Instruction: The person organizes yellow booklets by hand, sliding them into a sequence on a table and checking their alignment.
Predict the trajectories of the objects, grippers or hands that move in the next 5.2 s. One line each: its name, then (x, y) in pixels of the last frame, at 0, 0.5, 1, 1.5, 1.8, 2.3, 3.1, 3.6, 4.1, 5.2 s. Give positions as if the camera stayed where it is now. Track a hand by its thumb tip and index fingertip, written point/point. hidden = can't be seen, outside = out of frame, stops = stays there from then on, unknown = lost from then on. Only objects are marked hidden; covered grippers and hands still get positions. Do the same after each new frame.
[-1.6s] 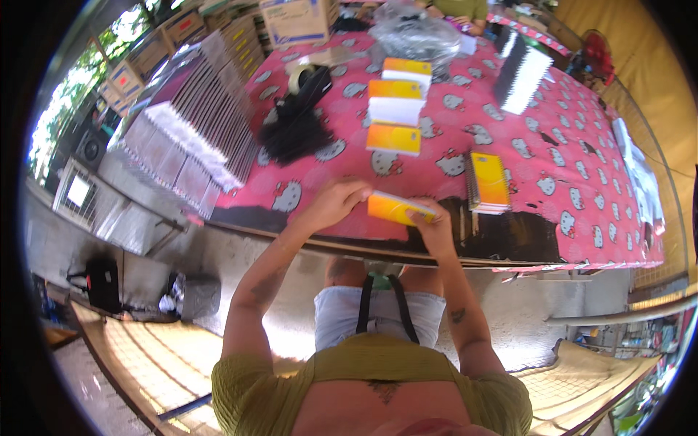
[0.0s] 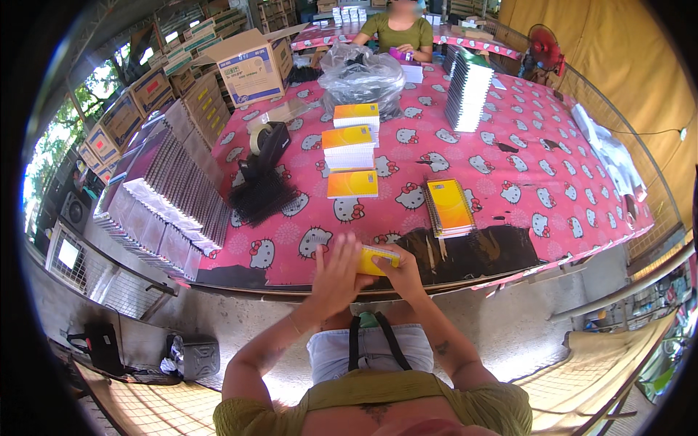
yellow booklet: (371, 259) (365, 255) (368, 261) (352, 254) (361, 258) (363, 259) (364, 261) (442, 195) (449, 204) (449, 204)
yellow booklet: (352, 183) (352, 183) (352, 183) (352, 183) (352, 183) (352, 183) (352, 183) (352, 183) (387, 248) (368, 248)
left hand: (370, 279)/(358, 245) (378, 278)/(360, 240) (373, 271)/(367, 239) (383, 283)/(374, 248) (372, 258)/(372, 243) (372, 255)/(373, 247) (371, 262)/(375, 250) (353, 189)/(357, 179) (359, 233)/(366, 221) (323, 247)/(325, 236)
right hand: (375, 260)/(373, 251) (371, 261)/(368, 249) (371, 268)/(367, 257) (368, 262)/(365, 254) (365, 264)/(366, 251) (389, 256)/(386, 249) (386, 258)/(391, 251) (444, 220)/(443, 199) (392, 249)/(399, 226) (376, 253)/(372, 243)

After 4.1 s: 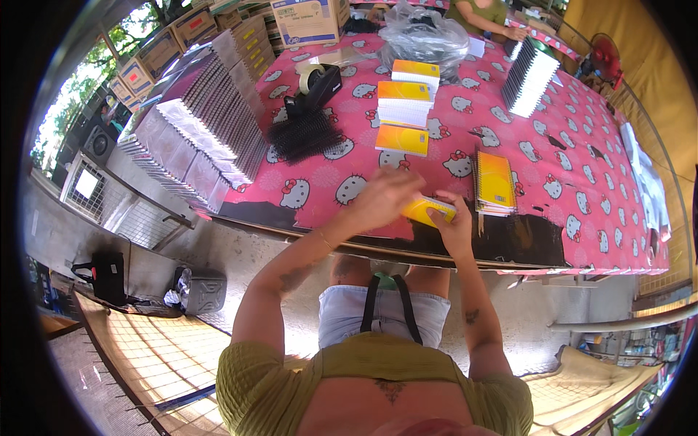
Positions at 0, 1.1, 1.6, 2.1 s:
yellow booklet: (425, 209) (405, 205) (405, 207) (408, 211)
left hand: (399, 189)/(408, 177) (360, 196)/(364, 185) (369, 194)/(371, 185) (393, 207)/(386, 172)
right hand: (429, 212)/(440, 189) (413, 211)/(410, 201) stops

